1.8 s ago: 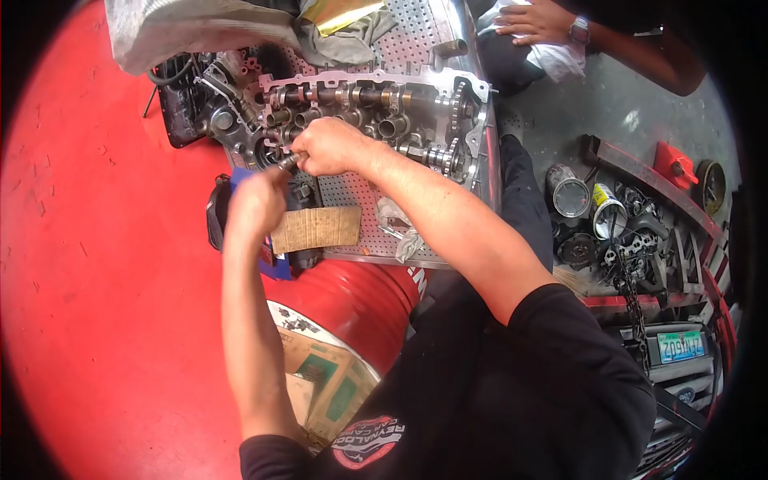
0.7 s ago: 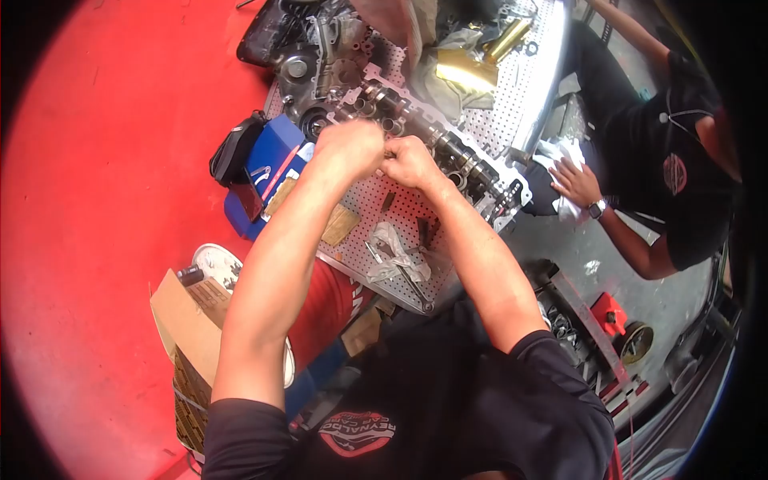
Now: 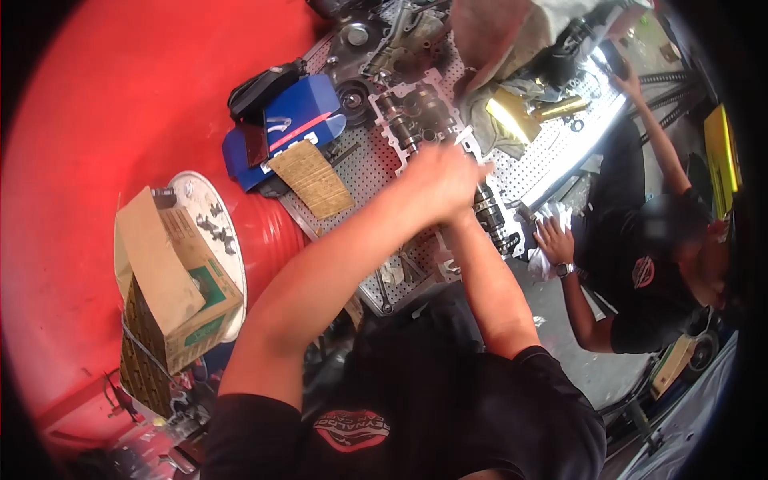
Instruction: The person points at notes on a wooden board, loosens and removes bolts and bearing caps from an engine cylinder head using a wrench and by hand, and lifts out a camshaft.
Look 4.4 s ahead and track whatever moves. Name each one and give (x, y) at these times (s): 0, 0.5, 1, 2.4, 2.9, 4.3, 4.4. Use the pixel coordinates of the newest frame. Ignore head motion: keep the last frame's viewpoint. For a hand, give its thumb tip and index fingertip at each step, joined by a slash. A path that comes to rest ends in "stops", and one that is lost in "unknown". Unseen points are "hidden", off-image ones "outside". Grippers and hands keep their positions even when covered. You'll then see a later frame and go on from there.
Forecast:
steel T-handle socket wrench: (425, 178) (430, 166) (401, 220) (381, 249) stops
left hand: (453, 190)/(459, 174) (411, 175)/(410, 170) (384, 177)/(384, 177) (415, 185)/(413, 185) (417, 183)/(416, 185) (424, 177)/(414, 173) (426, 179)/(416, 173)
right hand: (416, 167)/(417, 165) (415, 167)/(418, 171) (430, 185)/(429, 169) (435, 183)/(422, 177) (436, 184)/(426, 176) (458, 222)/(455, 217) (458, 223)/(454, 218)

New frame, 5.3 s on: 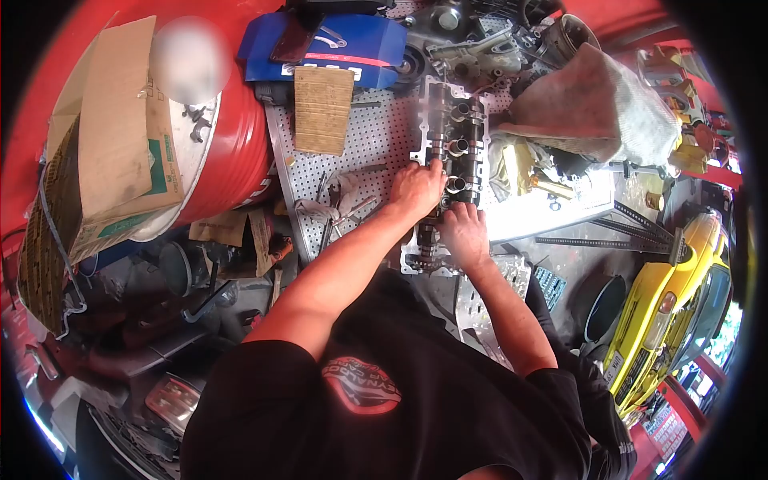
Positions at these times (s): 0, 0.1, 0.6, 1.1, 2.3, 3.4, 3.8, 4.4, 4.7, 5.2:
left hand: (440, 181)/(430, 173) (432, 181)/(422, 174) (424, 223)/(421, 216) (424, 226)/(416, 222) (425, 223)/(420, 218) (423, 228)/(420, 222) (428, 222)/(419, 222) (426, 221)/(417, 215) (431, 218)/(424, 209) (431, 221)/(423, 211)

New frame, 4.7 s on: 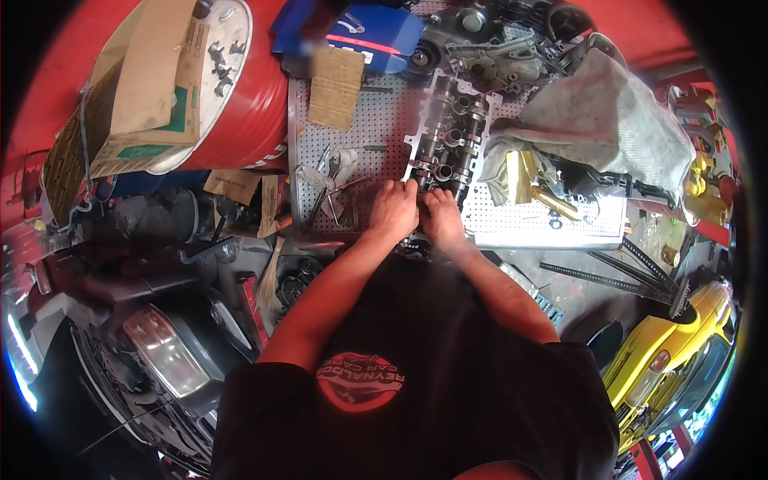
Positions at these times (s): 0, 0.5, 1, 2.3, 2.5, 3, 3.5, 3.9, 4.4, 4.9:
small metal bearing cap: (424, 166) (424, 166) (424, 166) (421, 164) (419, 163) (419, 159) (386, 127) (366, 107) stops
small metal bearing cap: hidden hidden (442, 98) (442, 98) (442, 98) (442, 98) (444, 101) (446, 103) (457, 106) (455, 103)
left hand: (411, 199)/(406, 189) (412, 202)/(405, 191) (412, 198)/(399, 193) (372, 151)/(366, 147) (380, 127)/(375, 123) (410, 156)/(408, 143) (381, 133)/(380, 134) (410, 106)/(408, 90) (434, 97)/(435, 96) (430, 90)/(431, 85)
right hand: (426, 213)/(420, 198) (425, 214)/(424, 200) (426, 213)/(427, 204) (426, 173)/(428, 161) (433, 170)/(424, 159) (435, 176)/(432, 163) (436, 125)/(439, 104) (450, 101)/(449, 95) (452, 107)/(453, 99) (445, 96)/(443, 86)

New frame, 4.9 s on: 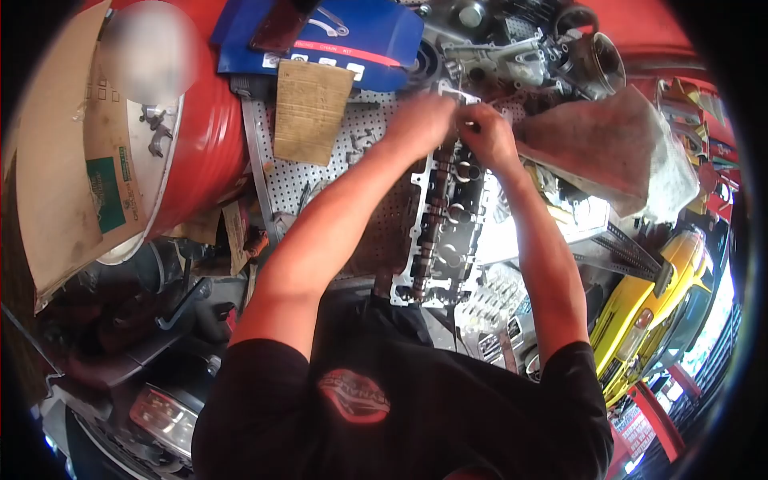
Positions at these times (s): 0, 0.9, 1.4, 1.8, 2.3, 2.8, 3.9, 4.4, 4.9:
small metal bearing cap: (460, 122) (348, 159) hidden hidden hidden (358, 142) stops
left hand: (445, 119)/(445, 111) (351, 182)/(346, 169) (304, 311)/(299, 298) (294, 333)/(286, 326) (269, 299)/(259, 290) (286, 268)/(278, 255) (283, 252)/(277, 240) (295, 236)/(290, 224) (300, 236)/(296, 225)
right hand: (464, 127)/(461, 113) (389, 321)/(393, 313) (371, 324)/(373, 311) (375, 328)/(382, 319) (328, 337)/(336, 337) (342, 268)/(346, 266) (336, 196)/(338, 189) (328, 201)/(328, 186) (311, 240)/(315, 230)

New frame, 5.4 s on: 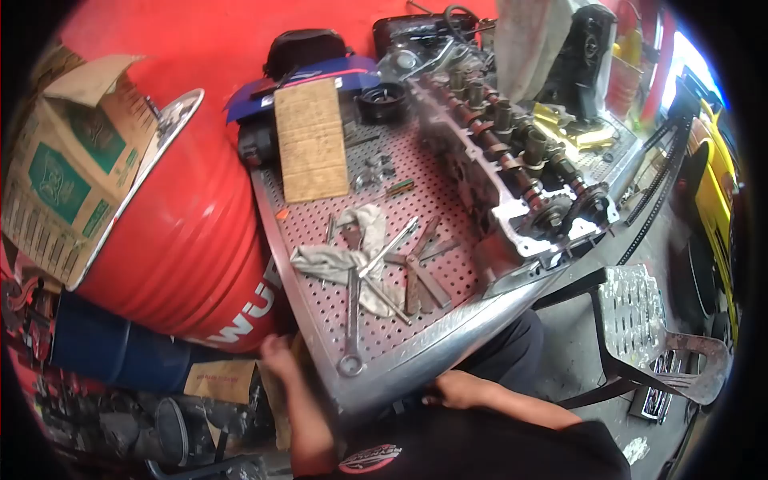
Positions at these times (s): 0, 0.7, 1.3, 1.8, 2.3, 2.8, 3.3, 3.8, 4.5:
camshaft with sprocket: (496, 149) (487, 149) (488, 147) (487, 150) (488, 149) (489, 149) (484, 148) (484, 149) (450, 166)
left hand: (273, 333)/(273, 328) (433, 68)/(411, 61) (434, 78)/(422, 71) (428, 72)/(419, 72) (428, 76)/(418, 73) (428, 76)/(416, 72) (429, 73)/(418, 79) (425, 73)/(417, 75) (388, 67)/(381, 69)
right hand: (426, 399)/(420, 382) (565, 237)/(548, 192) (553, 216)/(542, 189) (557, 213)/(550, 194) (562, 236)/(553, 192) (558, 240)/(554, 194) (564, 216)/(553, 197) (566, 196)/(560, 178) (529, 297)/(525, 264)

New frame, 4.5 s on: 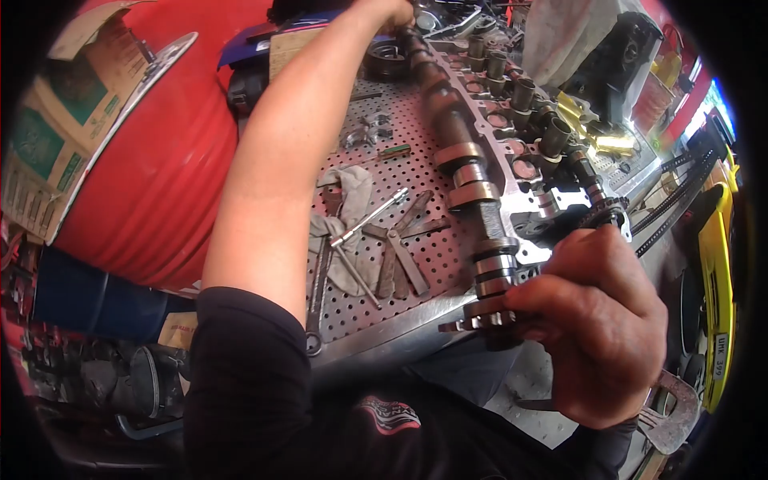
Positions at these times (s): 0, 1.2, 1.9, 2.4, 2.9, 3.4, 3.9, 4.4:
camshaft with sprocket: (454, 138) (436, 188) (418, 189) (412, 187) (411, 179) stops
brown board with handwritten notes: (292, 50) (292, 50) (292, 50) (292, 50) (292, 50) (292, 50) (270, 92) (261, 75)
left hand: (402, 22)/(394, 23) (407, 88)/(397, 77) (274, 276)/(265, 252) (297, 298)/(291, 278) (298, 299)/(291, 279) (258, 142)/(235, 125) (274, 139)/(261, 122) (279, 127)/(273, 116)
right hand: (518, 330)/(524, 290) (468, 321)/(450, 312) (453, 305)/(437, 292) (439, 306)/(417, 284) (403, 320)/(413, 292) (405, 341)/(421, 323) (419, 334)/(422, 314) (423, 330)/(423, 312)

